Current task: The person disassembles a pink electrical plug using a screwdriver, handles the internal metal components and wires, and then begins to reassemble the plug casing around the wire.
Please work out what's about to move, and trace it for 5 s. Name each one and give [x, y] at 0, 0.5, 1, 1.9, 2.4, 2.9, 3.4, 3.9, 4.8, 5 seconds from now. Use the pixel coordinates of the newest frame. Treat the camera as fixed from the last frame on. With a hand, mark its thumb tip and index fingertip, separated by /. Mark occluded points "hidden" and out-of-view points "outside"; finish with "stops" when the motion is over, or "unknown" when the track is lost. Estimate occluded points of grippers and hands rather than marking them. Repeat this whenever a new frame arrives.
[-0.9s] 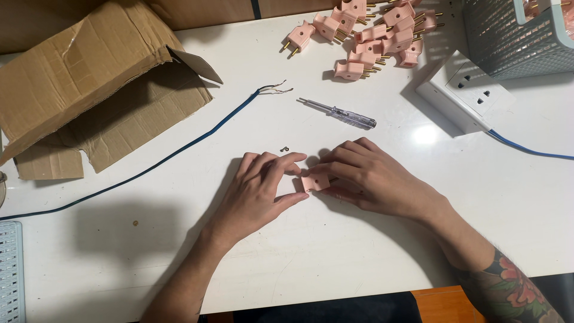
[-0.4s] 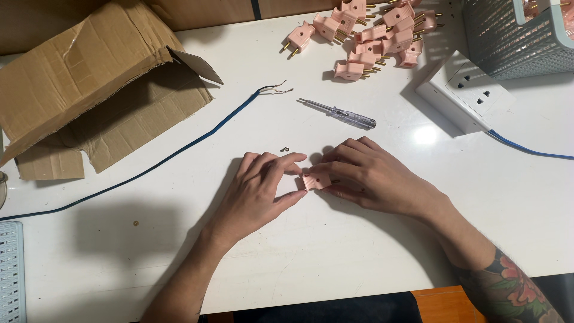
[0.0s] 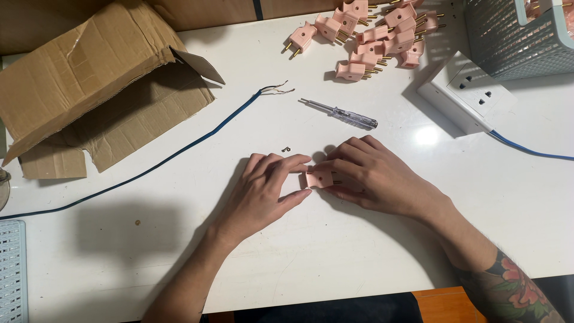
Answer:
pink two-pin plug: [319, 179] [320, 178] [315, 173] [253, 133] [291, 155] [305, 158] [275, 142] [273, 138] [256, 121] [254, 119]
left hand: [306, 188]/[309, 161] [303, 187]/[306, 161] [302, 182]/[301, 159] [256, 143]/[243, 135] [277, 156]/[284, 162] [296, 165]/[299, 171] [270, 156]/[275, 156] [272, 148]/[271, 149] [253, 132]/[247, 123] [251, 132]/[245, 123]
right hand: [330, 191]/[326, 172] [332, 190]/[329, 171] [326, 183]/[322, 163] [288, 153]/[288, 148] [326, 141]/[323, 138] [310, 162]/[313, 139] [293, 162]/[293, 149] [299, 155]/[297, 150] [312, 154]/[311, 145] [304, 160]/[308, 148]

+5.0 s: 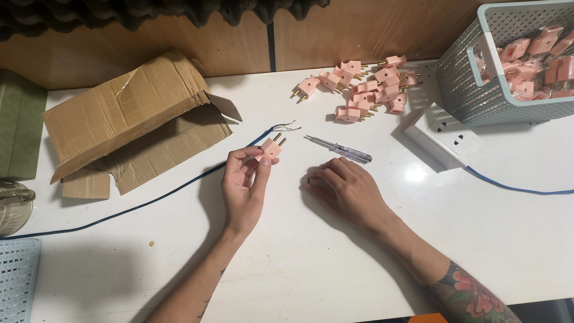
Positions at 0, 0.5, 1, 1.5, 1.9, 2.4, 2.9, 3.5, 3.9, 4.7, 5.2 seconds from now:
pink two-pin plug: [270, 150] [298, 167] [306, 171] [321, 161] [318, 167] [316, 166] [296, 153] [291, 153] [294, 155] [292, 159] [303, 165]
clear-handled screwdriver: [339, 149] [339, 149] [339, 149] [339, 149] [339, 149] [339, 149] [344, 146] [334, 176] stops
left hand: [267, 160]/[262, 153] [293, 177]/[280, 173] [305, 183]/[290, 181] [319, 176]/[302, 166] [315, 179]/[297, 171] [313, 179]/[292, 167] [295, 163]/[270, 160] [293, 162]/[268, 161] [295, 164]/[268, 163] [292, 170]/[274, 189] [296, 175]/[292, 184]
right hand: [310, 187]/[314, 176] [314, 177]/[314, 174] [315, 175]/[316, 173] [329, 165]/[332, 166] [345, 171]/[328, 170] [320, 171]/[325, 155] [353, 159]/[355, 148] [347, 184]/[339, 174] [345, 188]/[337, 184] [342, 186]/[339, 178] [331, 188]/[335, 171]

